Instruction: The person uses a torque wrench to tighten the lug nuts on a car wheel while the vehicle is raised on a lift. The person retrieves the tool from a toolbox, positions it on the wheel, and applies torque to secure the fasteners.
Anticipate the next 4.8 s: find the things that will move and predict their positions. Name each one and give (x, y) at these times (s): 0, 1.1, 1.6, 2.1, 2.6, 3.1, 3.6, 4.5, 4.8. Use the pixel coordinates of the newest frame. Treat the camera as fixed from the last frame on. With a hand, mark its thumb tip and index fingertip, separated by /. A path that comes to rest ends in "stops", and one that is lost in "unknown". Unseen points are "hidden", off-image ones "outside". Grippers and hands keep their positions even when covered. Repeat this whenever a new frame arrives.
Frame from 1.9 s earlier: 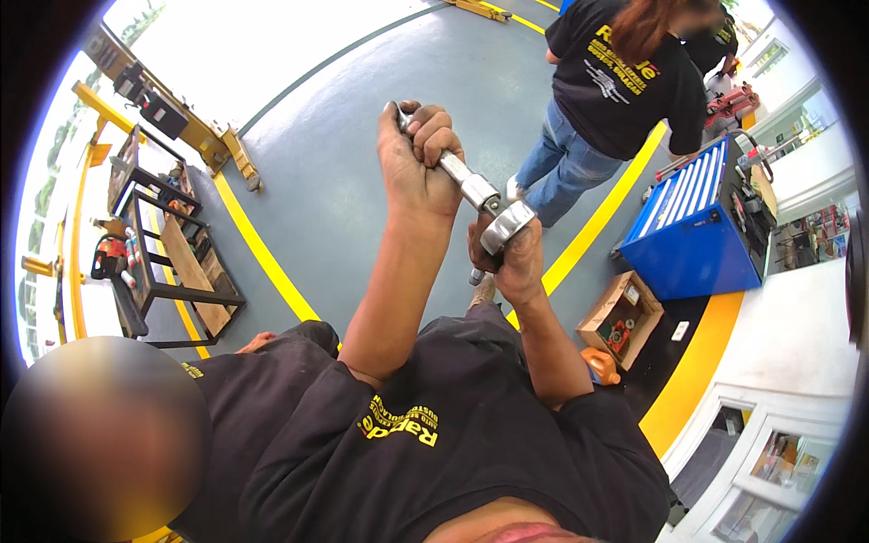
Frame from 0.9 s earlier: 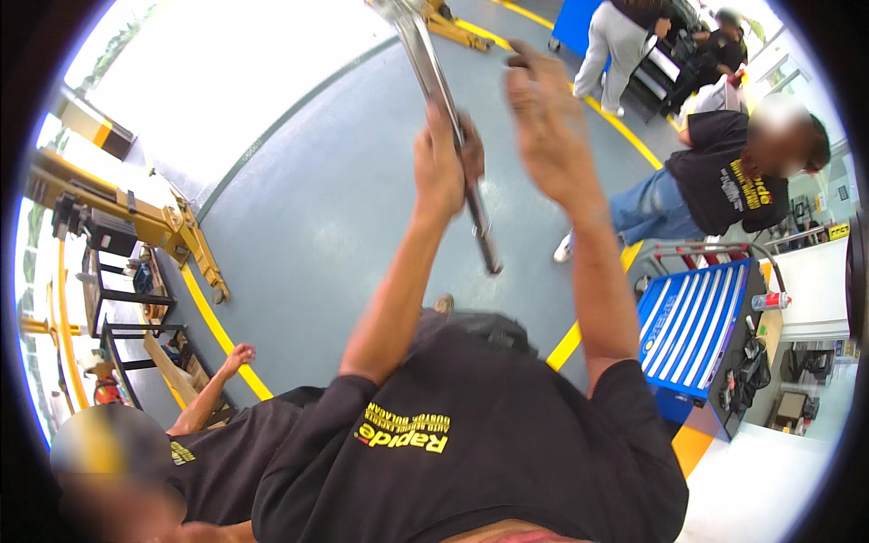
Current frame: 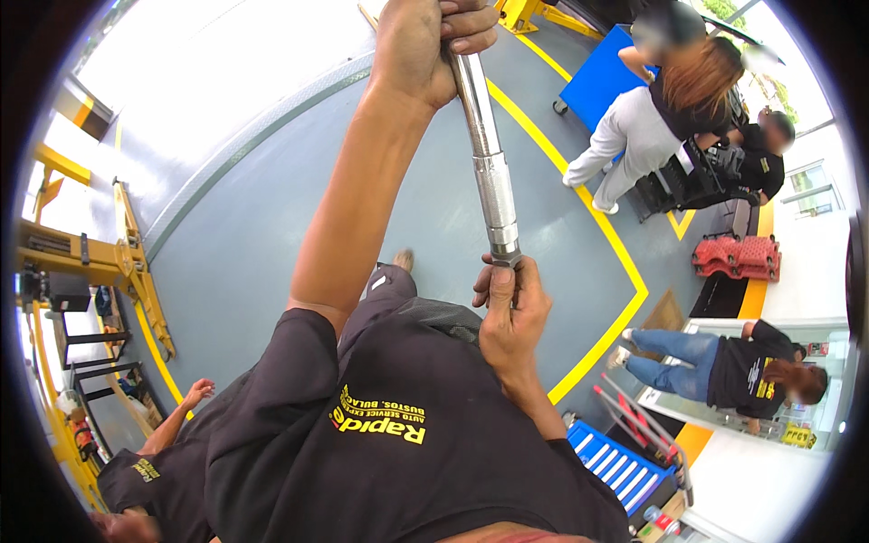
chrome torque wrench with socket extension: (470, 75) outside outside outside outside outside stops
right hand: (498, 264)/(489, 263) (601, 3)/(597, 12) outside/(596, 5) outside outside outside outside outside outside

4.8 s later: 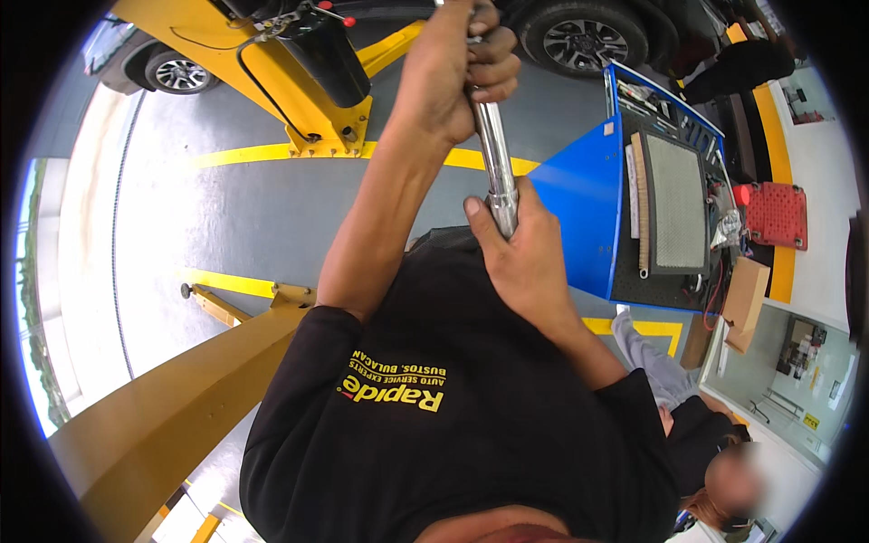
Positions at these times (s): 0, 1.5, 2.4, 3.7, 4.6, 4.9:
chrome torque wrench with socket extension: (482, 88) (415, 149) (400, 165) (408, 144) stops
left hand: outside/(468, 31) (344, 22)/(379, 85) (356, 33)/(358, 84) (389, 18)/(378, 68) (361, 8)/(367, 64) (379, 18)/(367, 65)
right hand: (457, 203)/(482, 213) (417, 238)/(441, 254) (421, 267)/(445, 286) (416, 252)/(432, 263) (445, 267)/(448, 280) (449, 249)/(455, 267)

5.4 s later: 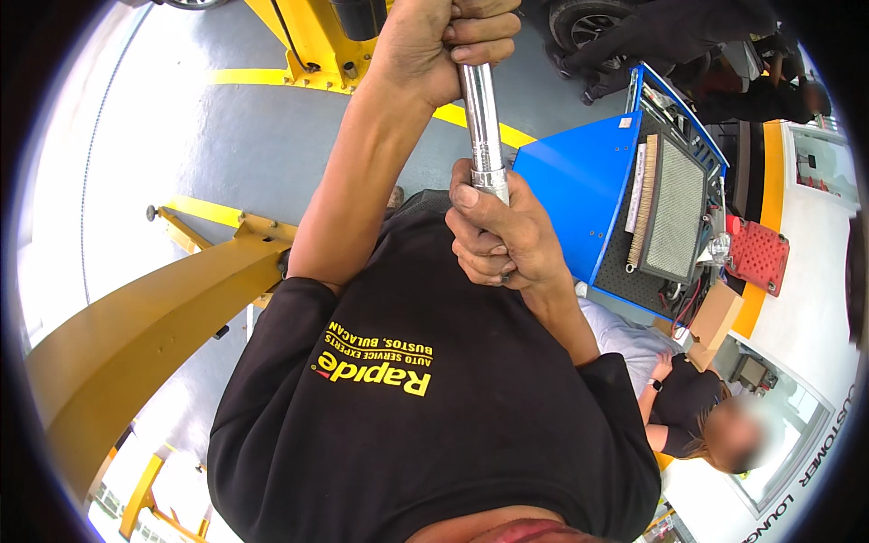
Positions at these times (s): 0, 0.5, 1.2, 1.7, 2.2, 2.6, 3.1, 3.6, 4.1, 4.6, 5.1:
chrome torque wrench with socket extension: (477, 71) (487, 75) (490, 83) (491, 82) (499, 94) (240, 129) (107, 250) (81, 212) hidden hidden hidden
left hand: outside outside outside outside outside/(452, 10) (103, 105)/(142, 148) (55, 264)/(77, 277) (48, 232)/(61, 236) unknown
right hand: (464, 187)/(465, 203) (461, 195)/(471, 209) (483, 212)/(494, 235) (488, 206)/(500, 230) (482, 248)/(480, 250) (493, 239)/(525, 214) (306, 184)/(315, 163) (176, 82)/(185, 104) (147, 23)/(147, 37) unknown

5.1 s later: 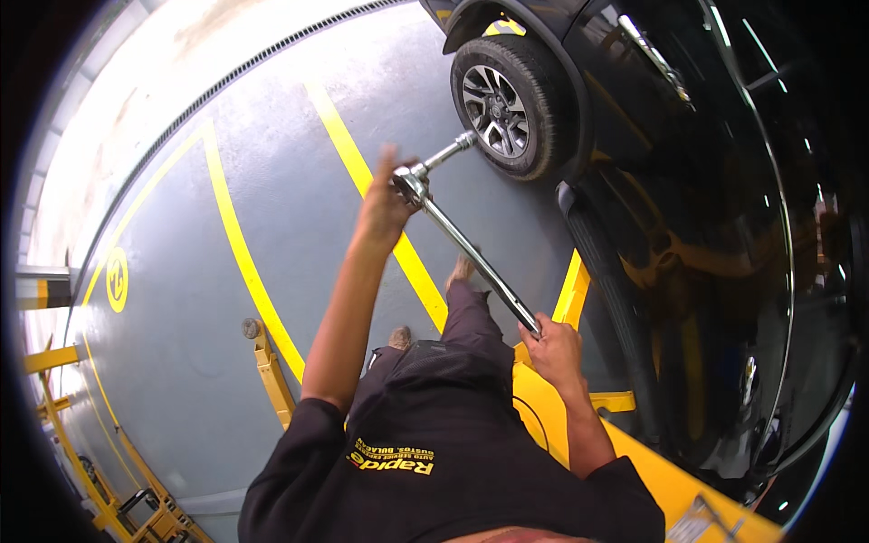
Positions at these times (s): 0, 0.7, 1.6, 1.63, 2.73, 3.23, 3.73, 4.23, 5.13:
chrome torque wrench with socket extension: (472, 252) (494, 145) (491, 140) (491, 139) (493, 148) (493, 160) (507, 170) (509, 169) (505, 156)
left hand: (386, 155)/(415, 162) (463, 118)/(467, 120) (468, 116)/(472, 119) (468, 116)/(472, 119) (469, 117)/(473, 121) (470, 137)/(475, 140) (489, 134)/(490, 141) (487, 144)/(491, 148) (484, 130)/(490, 133)
right hand: (519, 327)/(530, 330) (516, 164)/(524, 169) (513, 161)/(520, 165) (513, 160)/(520, 164) (509, 171)/(517, 173) (513, 176)/(522, 180) (523, 198)/(530, 203) (528, 186)/(536, 189) (530, 180)/(538, 181)

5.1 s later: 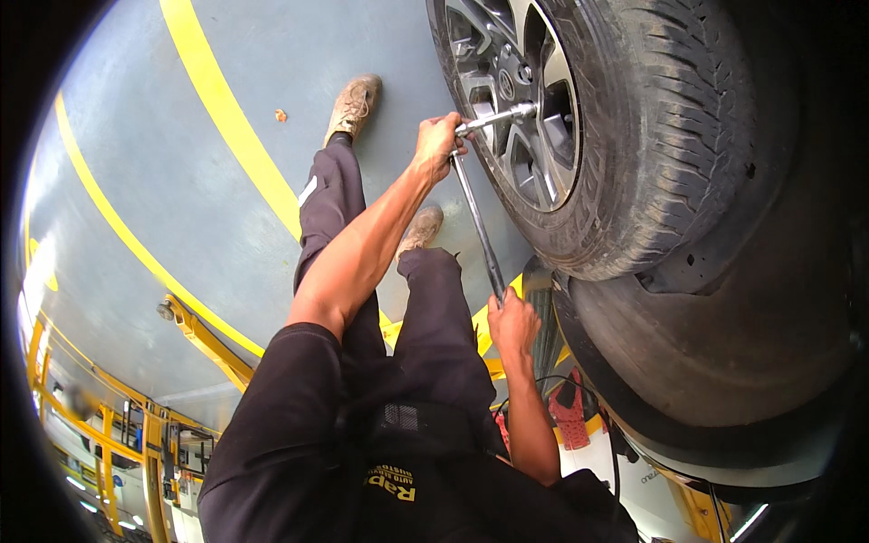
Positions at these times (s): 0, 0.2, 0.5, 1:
left hand: (463, 119)/(475, 125) (476, 114)/(487, 120) (464, 110)/(480, 116) (436, 111)/(453, 119)
right hand: (494, 297)/(506, 300) (494, 277)/(502, 281) (490, 267)/(497, 273) (484, 275)/(492, 279)

